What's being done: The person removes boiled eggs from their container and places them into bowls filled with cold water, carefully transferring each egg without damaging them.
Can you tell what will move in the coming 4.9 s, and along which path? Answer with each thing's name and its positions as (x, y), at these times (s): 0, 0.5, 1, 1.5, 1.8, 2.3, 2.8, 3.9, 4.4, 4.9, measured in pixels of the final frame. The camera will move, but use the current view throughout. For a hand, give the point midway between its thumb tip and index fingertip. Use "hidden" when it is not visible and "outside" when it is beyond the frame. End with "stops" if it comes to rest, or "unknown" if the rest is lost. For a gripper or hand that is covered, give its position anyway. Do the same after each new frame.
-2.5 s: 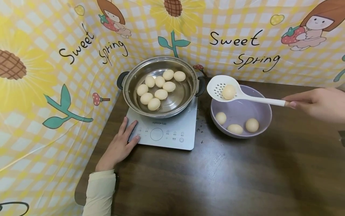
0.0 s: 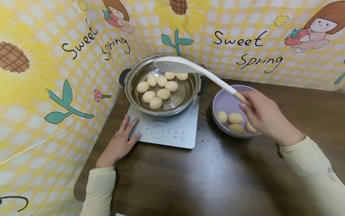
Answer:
white slotted spoon with wooden handle: (198, 69) (177, 90) (180, 97) (177, 99) (177, 101) (179, 100) (199, 87) (228, 90) (243, 94) (250, 103)
pale boiled egg: (156, 103) (156, 103) (155, 109) (159, 108) (159, 106) (159, 104) (178, 87) (205, 87) (221, 89) (227, 98)
right hand: (233, 102) (211, 107) (210, 110) (211, 110) (209, 108) (208, 103) (227, 91) (263, 95) (282, 103) (283, 112)

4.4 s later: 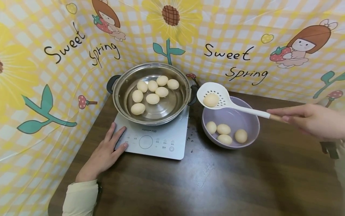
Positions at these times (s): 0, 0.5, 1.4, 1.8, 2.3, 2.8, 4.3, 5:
white slotted spoon with wooden handle: (232, 105) (239, 114) (258, 90) (217, 89) (167, 92) (161, 96) (164, 111) (178, 102)
pale boiled egg: (211, 100) (218, 108) (212, 113) stops
pale boiled egg: (138, 109) (138, 109) (138, 109) (138, 109) (138, 109) (138, 109) (141, 115) (157, 103)
right hand: (268, 114) (269, 123) (294, 118) (253, 114) (200, 106) (189, 106) (193, 114) (206, 105)

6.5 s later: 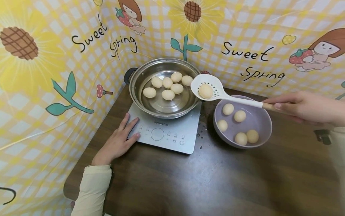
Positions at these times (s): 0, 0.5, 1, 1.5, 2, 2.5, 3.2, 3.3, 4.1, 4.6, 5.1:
white slotted spoon with wooden handle: (227, 97) (239, 100) (250, 109) (256, 117) (271, 105) (273, 95) (204, 81) (199, 82) (185, 98) (183, 104) (189, 101)
pale boiled egg: (205, 91) (217, 94) (230, 101) (235, 111) (242, 105) (234, 129) stops
pale boiled egg: (168, 95) (168, 95) (168, 95) (168, 95) (168, 95) (168, 95) (168, 95) (168, 95) (160, 111) (159, 109) (163, 101)
right hand: (260, 104) (273, 110) (284, 120) (289, 130) (308, 126) (311, 121) (239, 104) (231, 103) (215, 109) (211, 111) (217, 107)

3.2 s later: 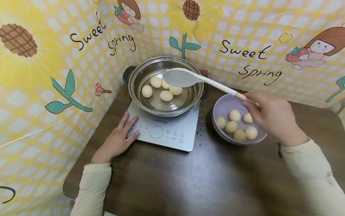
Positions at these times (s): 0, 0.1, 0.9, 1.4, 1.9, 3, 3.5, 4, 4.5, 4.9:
white slotted spoon with wooden handle: (203, 79) (198, 81) (184, 97) (183, 103) (188, 99) (232, 95) (245, 99) (249, 105) (256, 103) (267, 96)
pale boiled egg: (167, 95) (167, 95) (159, 109) (159, 107) (162, 100) (209, 88) (223, 90) (228, 96) (235, 98) (232, 115)
right hand: (238, 102) (230, 100) (213, 107) (209, 109) (216, 105) (264, 106) (280, 112) (280, 118) (290, 123) (302, 120)

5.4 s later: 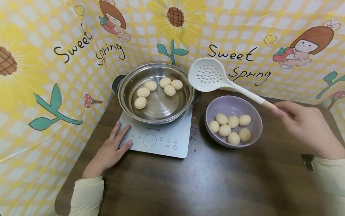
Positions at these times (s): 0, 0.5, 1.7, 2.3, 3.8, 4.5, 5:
white slotted spoon with wooden handle: (230, 84) (190, 77) (176, 107) (177, 108) (212, 97) (228, 100) (242, 106)
pale boiled egg: (170, 90) (170, 90) (154, 117) (153, 114) (187, 93) (204, 94) (219, 100)
right hand: (265, 110) (222, 97) (204, 112) (205, 111) (243, 106) (264, 111) (278, 118)

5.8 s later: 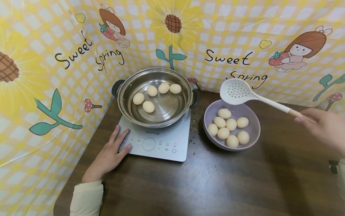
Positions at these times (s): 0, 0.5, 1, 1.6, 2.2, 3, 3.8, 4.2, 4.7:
white slotted spoon with wooden handle: (256, 97) (223, 86) (174, 86) (165, 104) (167, 114) (178, 108) (200, 101) (208, 101) (220, 102)
pale boiled egg: (148, 107) (148, 107) (148, 107) (143, 119) (146, 120) (158, 106) (182, 94) (193, 90) (207, 91)
right hand: (290, 115) (255, 110) (209, 105) (193, 113) (192, 119) (203, 108) (227, 105) (238, 106) (253, 111)

